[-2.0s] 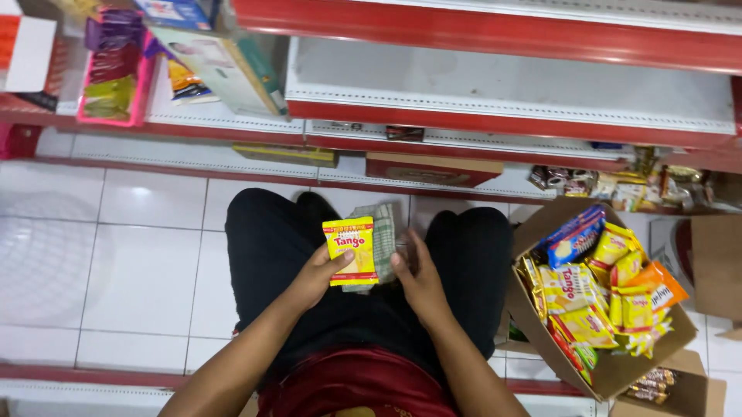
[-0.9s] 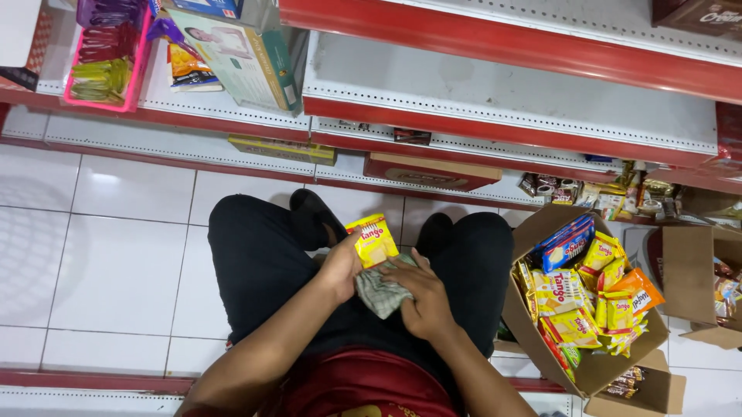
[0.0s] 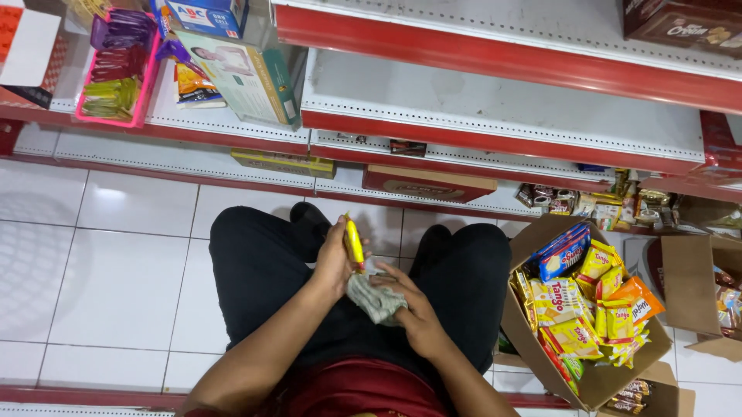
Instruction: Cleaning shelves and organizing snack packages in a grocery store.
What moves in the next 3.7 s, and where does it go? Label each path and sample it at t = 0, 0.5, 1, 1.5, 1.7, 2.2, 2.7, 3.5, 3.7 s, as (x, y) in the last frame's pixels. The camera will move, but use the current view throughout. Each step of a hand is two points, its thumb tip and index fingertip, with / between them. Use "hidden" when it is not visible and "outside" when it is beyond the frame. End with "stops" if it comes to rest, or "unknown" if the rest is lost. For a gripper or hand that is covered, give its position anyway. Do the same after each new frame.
green checked cloth: (376, 297) (419, 259) outside outside outside outside outside (555, 259) (538, 287)
yellow Tango wafer packet: (355, 244) (407, 217) outside outside outside outside outside hidden hidden
left hand: (341, 221)/(358, 223) (383, 239)/(377, 211) (453, 57)/outside outside outside outside outside (556, 288)/(559, 238) (532, 294)/(537, 266)
right hand: (392, 306)/(372, 284) (437, 269)/(420, 239) (732, 71)/outside outside outside outside outside (580, 296)/(541, 264) (567, 320)/(586, 312)

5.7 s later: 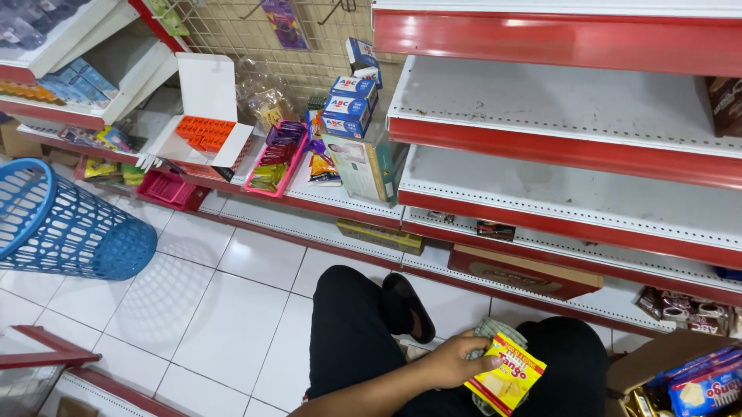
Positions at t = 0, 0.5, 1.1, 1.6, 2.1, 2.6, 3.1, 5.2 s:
green checked cloth: (496, 336) (493, 343) (494, 324) (480, 333) (500, 322) (479, 326) (544, 344) outside
yellow Tango cheese wafer packet: (506, 373) (508, 379) (500, 364) (511, 369) (482, 366) (473, 363) (455, 317) outside
left hand: (500, 359)/(498, 360) (502, 366)/(501, 367) (487, 355)/(497, 351) (487, 357)/(494, 351) (469, 348)/(485, 338) (459, 315)/(481, 322) (451, 312)/(466, 301) unknown

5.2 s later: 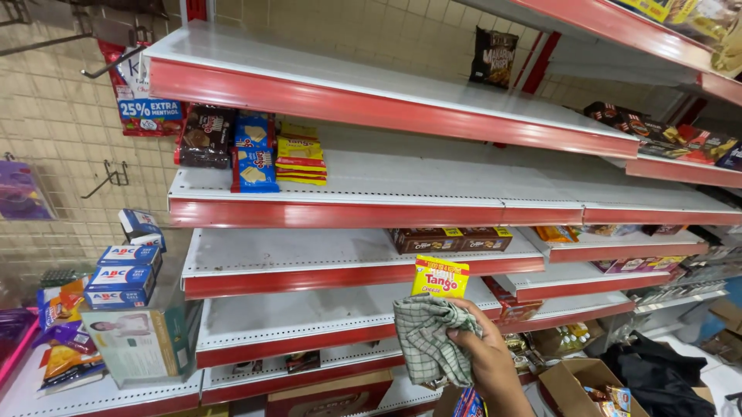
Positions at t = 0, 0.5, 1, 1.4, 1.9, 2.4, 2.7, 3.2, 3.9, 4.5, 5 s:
green checked cloth: (434, 338) (432, 339) (419, 327) (342, 312) (321, 250) (324, 252) (328, 254) (326, 255) (326, 252) (334, 294) (403, 268)
yellow Tango wafer packet: (300, 148) (300, 148) (300, 148) (300, 148) (300, 148) (300, 148) (300, 148) (300, 148) (279, 158) (306, 157) (316, 148)
yellow Tango cheese wafer packet: (441, 280) (437, 280) (419, 257) (360, 238) (347, 144) (302, 138) (300, 141) (299, 134) (298, 124) stops
right hand: (452, 334)/(443, 303) (451, 334)/(441, 303) (438, 321)/(424, 283) (380, 282)/(363, 249) (354, 143)/(363, 126) (314, 114)/(317, 111) (305, 127)/(314, 110) (293, 125)/(298, 118) (284, 161)/(288, 156) (351, 311)/(356, 261) (412, 270)/(411, 254)

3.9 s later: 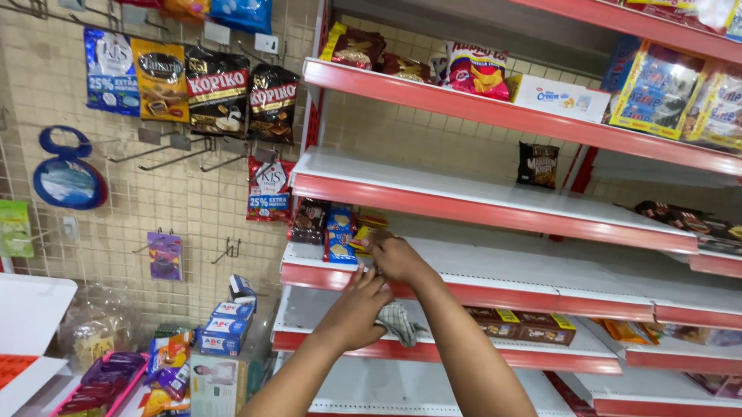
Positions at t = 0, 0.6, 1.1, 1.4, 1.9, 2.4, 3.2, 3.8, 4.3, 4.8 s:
green checked cloth: (398, 321) (405, 358) (470, 345) (482, 358) (482, 396) outside outside outside outside outside
yellow Tango wafer packet: (364, 237) (391, 235) (395, 231) (391, 232) (384, 222) stops
left hand: (384, 332)/(392, 303) (407, 373)/(387, 341) (377, 248)/(388, 236) (388, 247)/(385, 235) (429, 285)/(420, 264) outside outside outside outside outside
right hand: (368, 239)/(370, 237) (422, 375)/(427, 329) (479, 346)/(478, 332) (492, 359)/(490, 341) (493, 401)/(495, 381) outside outside outside outside outside

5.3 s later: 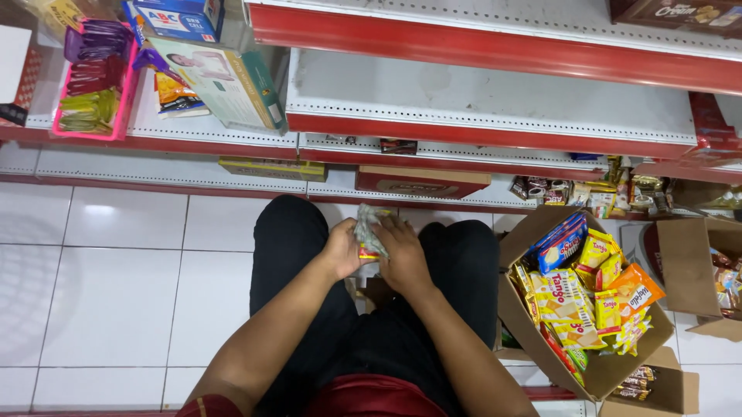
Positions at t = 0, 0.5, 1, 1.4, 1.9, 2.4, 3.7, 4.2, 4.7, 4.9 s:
green checked cloth: (371, 229) (423, 229) (358, 240) (371, 274) (386, 251) (397, 203) outside outside (502, 136) (499, 236)
small yellow Tango wafer packet: (369, 251) (360, 226) (350, 210) (365, 217) (390, 199) (490, 131) outside outside outside hidden
left hand: (358, 219)/(379, 221) (353, 214)/(363, 203) (347, 204)/(376, 211) (354, 207)/(361, 205) (386, 228)/(382, 229) (393, 229)/(387, 202) outside outside (487, 162)/(499, 106) (507, 238)/(505, 182)
right hand: (385, 250)/(375, 223) (427, 237)/(426, 211) (366, 260)/(357, 230) (388, 263)/(368, 244) (401, 237)/(392, 212) (479, 168)/(494, 144) outside outside (570, 134)/(539, 93) (529, 246)/(502, 231)

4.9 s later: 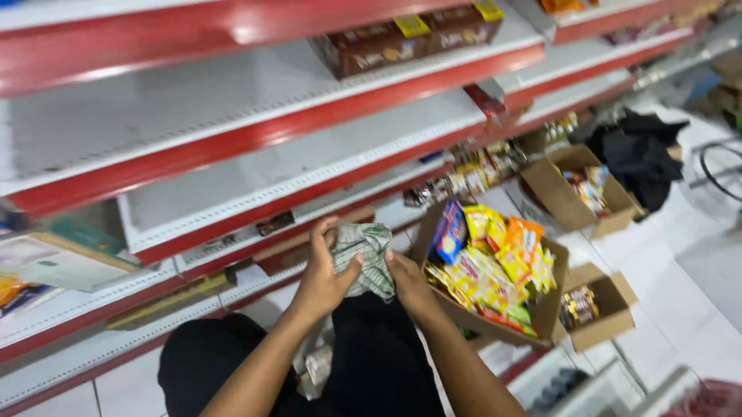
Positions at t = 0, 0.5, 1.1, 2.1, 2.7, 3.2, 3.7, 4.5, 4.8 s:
green checked cloth: (364, 258) (442, 283) (420, 259) (325, 288) (293, 327) (306, 274) (272, 334) (303, 301) (284, 264)
small yellow Tango wafer packet: (514, 265) (514, 267) (441, 270) (283, 319) (291, 301) (271, 312) (261, 303) (278, 274) (236, 224)
left hand: (363, 258)/(336, 218) (433, 274)/(439, 273) (434, 273)/(428, 261) (280, 313)/(287, 301) (262, 301)/(296, 296) (251, 301)/(270, 291) (234, 306)/(273, 288) (285, 306)/(266, 277) (251, 278)/(239, 250)
right hand: (394, 253)/(375, 252) (506, 281)/(527, 272) (446, 283)/(452, 269) (329, 290)/(334, 282) (312, 334)/(292, 318) (311, 287)/(303, 267) (294, 335)/(273, 326) (312, 299)/(296, 292) (297, 261)/(268, 251)

